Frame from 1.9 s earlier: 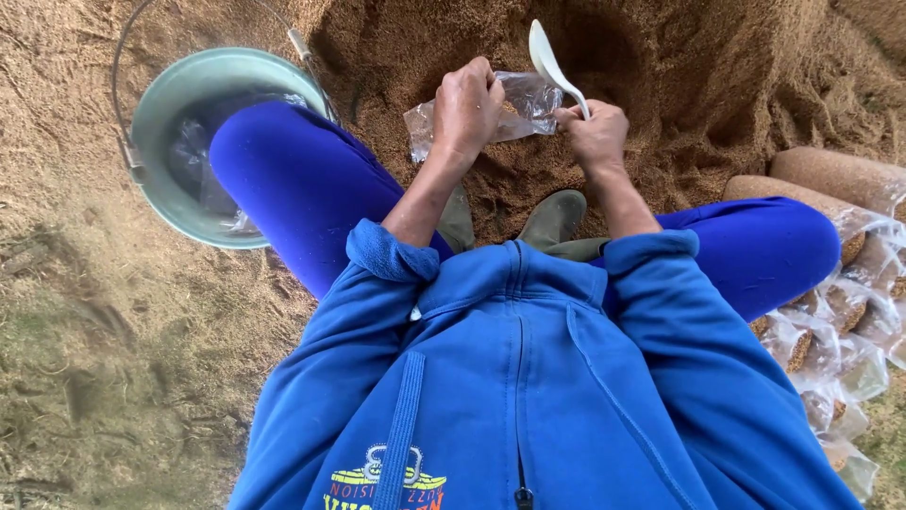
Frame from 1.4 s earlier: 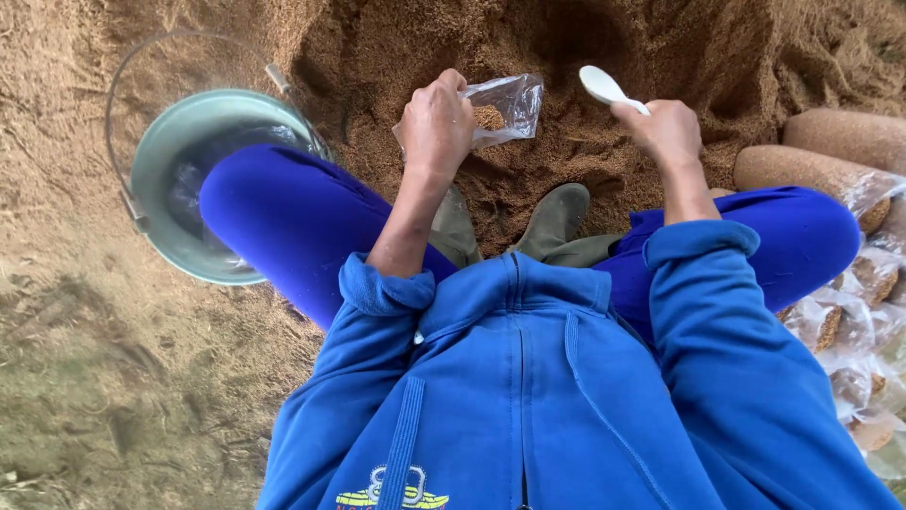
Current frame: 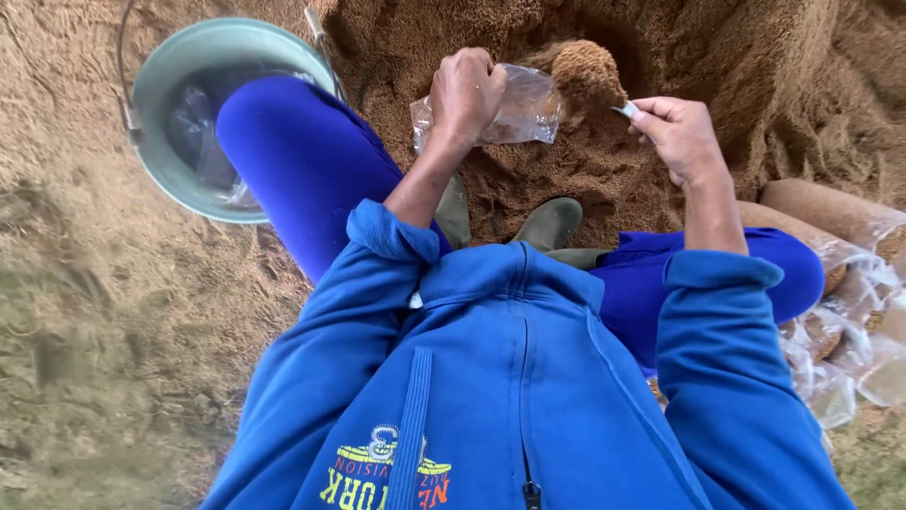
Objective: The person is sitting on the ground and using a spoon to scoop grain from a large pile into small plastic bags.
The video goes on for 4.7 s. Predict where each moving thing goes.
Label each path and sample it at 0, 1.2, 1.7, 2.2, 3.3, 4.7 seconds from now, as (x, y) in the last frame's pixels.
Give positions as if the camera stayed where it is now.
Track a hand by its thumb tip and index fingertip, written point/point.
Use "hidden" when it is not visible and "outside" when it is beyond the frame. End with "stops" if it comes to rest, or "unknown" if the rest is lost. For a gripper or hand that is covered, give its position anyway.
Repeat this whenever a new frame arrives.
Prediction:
white plastic spoon: (604, 88) (502, 98) (489, 131) (513, 116) (543, 83) (594, 121)
clear plastic bag: (503, 108) (486, 99) (489, 109) (493, 117) (497, 98) (494, 95)
left hand: (489, 74)/(492, 88) (436, 61)/(438, 54) (448, 63)/(452, 74) (434, 75)/(438, 82) (461, 66)/(464, 82) (451, 52)/(450, 57)
right hand: (635, 120)/(627, 107) (552, 133)/(546, 118) (530, 136)/(520, 138) (550, 138)/(545, 137) (552, 105)/(550, 102) (620, 141)/(608, 146)

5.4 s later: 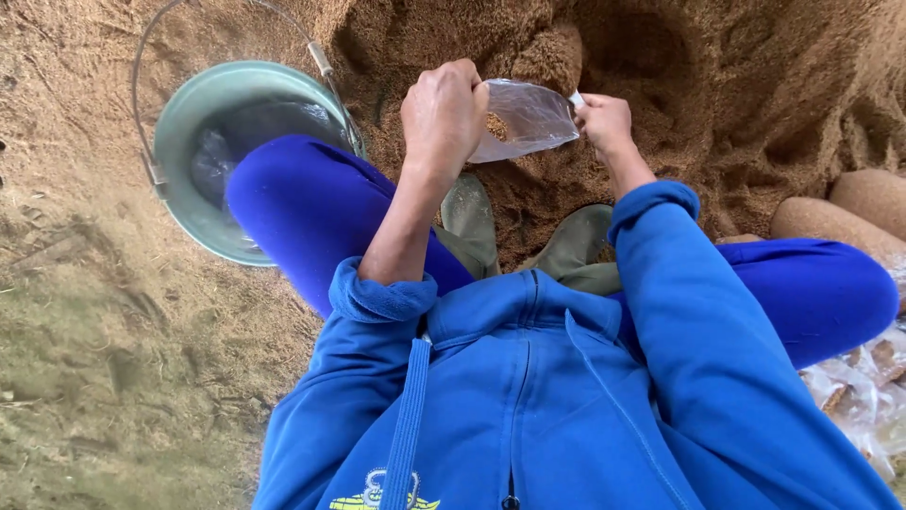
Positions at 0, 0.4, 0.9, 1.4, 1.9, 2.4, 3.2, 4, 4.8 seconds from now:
white plastic spoon: (563, 79) (620, 69) (547, 106) (643, 73) (573, 116) (582, 88) (531, 114) (538, 82) hidden
clear plastic bag: (512, 120) (505, 121) (499, 119) (506, 121) (516, 117) (522, 121) (507, 120) (521, 140) (601, 168)
left hand: (473, 85)/(474, 97) (473, 84)/(476, 86) (477, 74)/(477, 81) (448, 83)/(455, 77) (464, 77)/(466, 81) (491, 86)/(484, 94) (477, 68)/(479, 65) (470, 102)/(464, 104) (547, 124)/(548, 120)
right hand: (581, 107)/(574, 96) (643, 104)/(637, 88) (575, 119)/(583, 124) (674, 106)/(665, 105) (600, 137)/(585, 138) (600, 116)/(593, 105) (568, 130)/(567, 135) (594, 109)/(588, 108) unknown

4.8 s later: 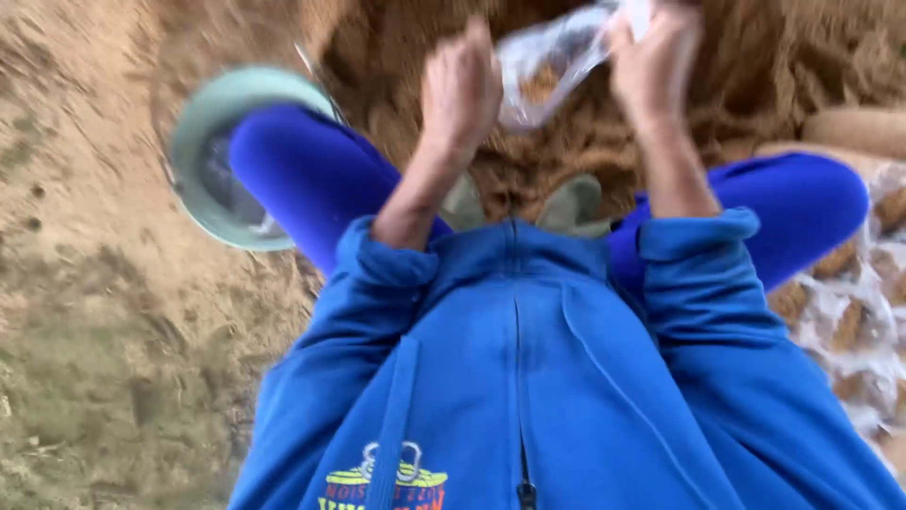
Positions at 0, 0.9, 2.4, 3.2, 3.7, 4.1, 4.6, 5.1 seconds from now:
white plastic spoon: hidden outside (574, 25) (677, 44) (680, 70) (613, 35) outside (658, 12)
clear plastic bag: (545, 67) (566, 56) (547, 80) (546, 95) (555, 96) (569, 86) (565, 75) (564, 74)
left hand: (487, 32)/(487, 30) (509, 49)/(505, 59) (490, 85)/(487, 92) (497, 90)/(488, 97) (499, 88)/(489, 96) (517, 80)/(507, 89) (520, 67)/(512, 83) (525, 54)/(526, 71)

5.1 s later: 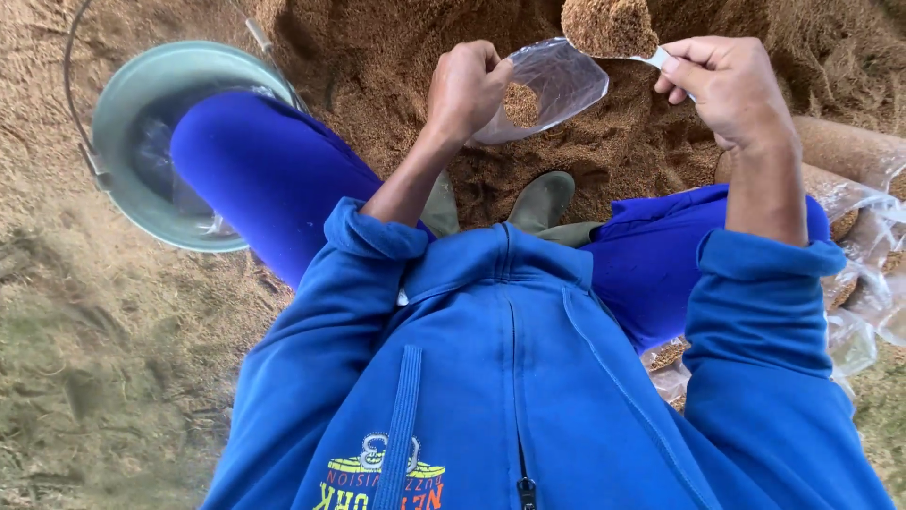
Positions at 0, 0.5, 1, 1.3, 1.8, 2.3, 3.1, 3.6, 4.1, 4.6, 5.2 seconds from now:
white plastic spoon: (633, 42) (578, 57) (632, 97) (620, 85) (536, 63) (605, 27) (560, 86) (512, 94) (533, 106) (554, 93) (525, 106)
clear plastic bag: (538, 92) (533, 99) (544, 101) (544, 101) (550, 76) (551, 81) (526, 91) (513, 79) (539, 99) (548, 87) (507, 129)
left hand: (501, 68)/(501, 85) (503, 68)/(497, 82) (496, 109)/(488, 118) (493, 98)/(496, 78) (515, 77)/(505, 91) (504, 81)/(507, 96) (538, 105)/(529, 90) (540, 79)/(555, 99) (550, 99)/(558, 107) (529, 66)/(515, 68) (534, 108)/(533, 101)
right hand: (666, 70)/(654, 57) (635, 81)/(628, 81) (660, 114)/(651, 123) (629, 108)/(623, 112) (548, 88)/(544, 81) (629, 59)/(618, 52) (587, 95)/(586, 89) (559, 74)/(557, 72) (587, 103)/(587, 99) (586, 109)/(588, 107) (559, 155)/(558, 153)

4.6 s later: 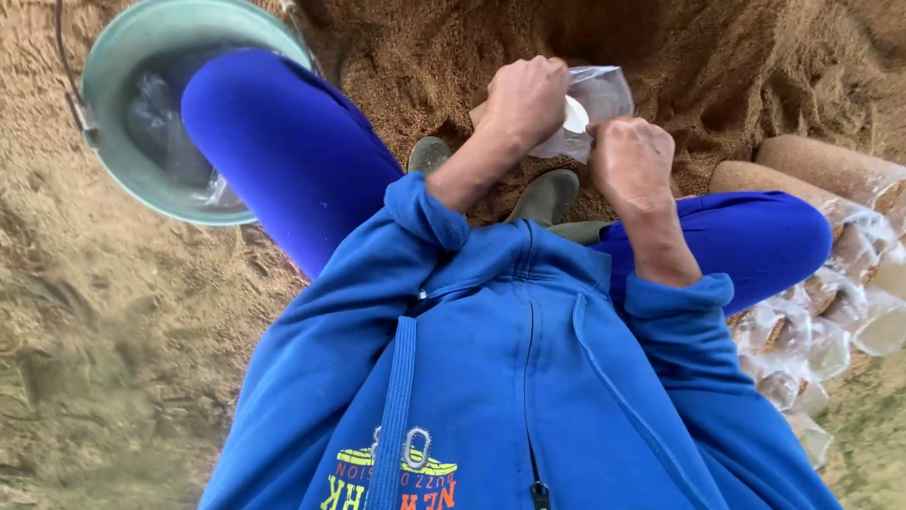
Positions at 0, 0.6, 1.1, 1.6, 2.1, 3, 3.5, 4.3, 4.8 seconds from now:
white plastic spoon: (575, 118) (542, 124) (519, 128) (513, 115) (548, 156) (585, 199) (654, 122) (579, 72) (593, 79)
clear plastic bag: (569, 111) (521, 144) (525, 139) (534, 135) (540, 192) (534, 183) (554, 169) (571, 121) (561, 147)
left hand: (554, 86)/(539, 86) (551, 128)/(551, 121) (563, 146)/(560, 152) (538, 148)/(531, 154) (536, 158)/(532, 155) (501, 184)/(481, 187) (521, 159)/(502, 167) (544, 111)/(525, 128) (536, 112)/(527, 118)
right hand: (604, 138)/(606, 136) (569, 178)/(568, 175) (542, 155)/(541, 153) (536, 144)/(538, 159) (569, 182)/(562, 184) (637, 220)/(623, 226) (657, 164)/(650, 159) (579, 101)/(580, 87) (613, 118)/(607, 104)

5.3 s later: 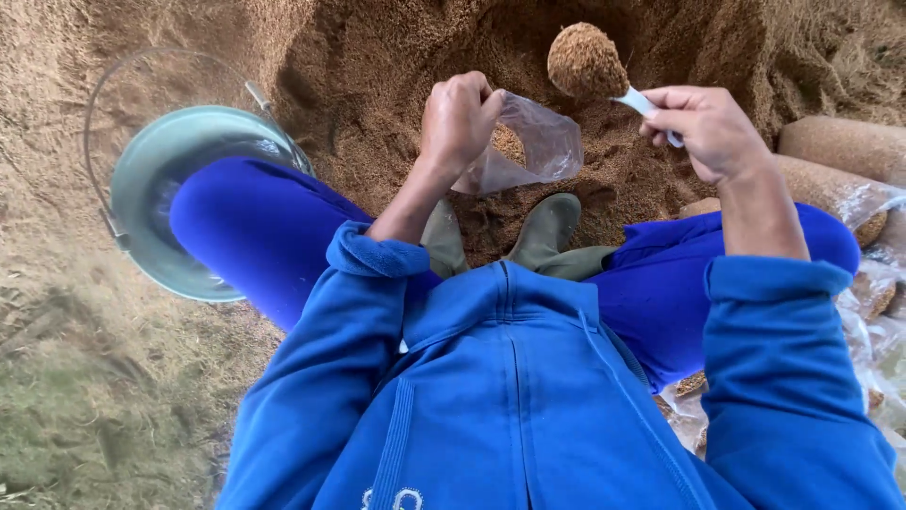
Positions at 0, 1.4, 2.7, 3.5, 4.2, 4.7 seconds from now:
white plastic spoon: (609, 79) (609, 80) (486, 101) (504, 70) (513, 72) (530, 64)
clear plastic bag: (518, 144) (502, 165) (500, 184) (500, 184) (501, 191) (508, 193)
left hand: (493, 93)/(489, 112) (443, 163)/(446, 175) (500, 214)/(502, 218) (505, 216)/(506, 221) (508, 223)/(491, 226) (509, 212)/(511, 220)
right hand: (653, 114)/(633, 99) (652, 121)/(644, 119) (511, 100)/(516, 120) (522, 91)/(523, 108) (536, 95)/(536, 110) (551, 75)/(555, 92)

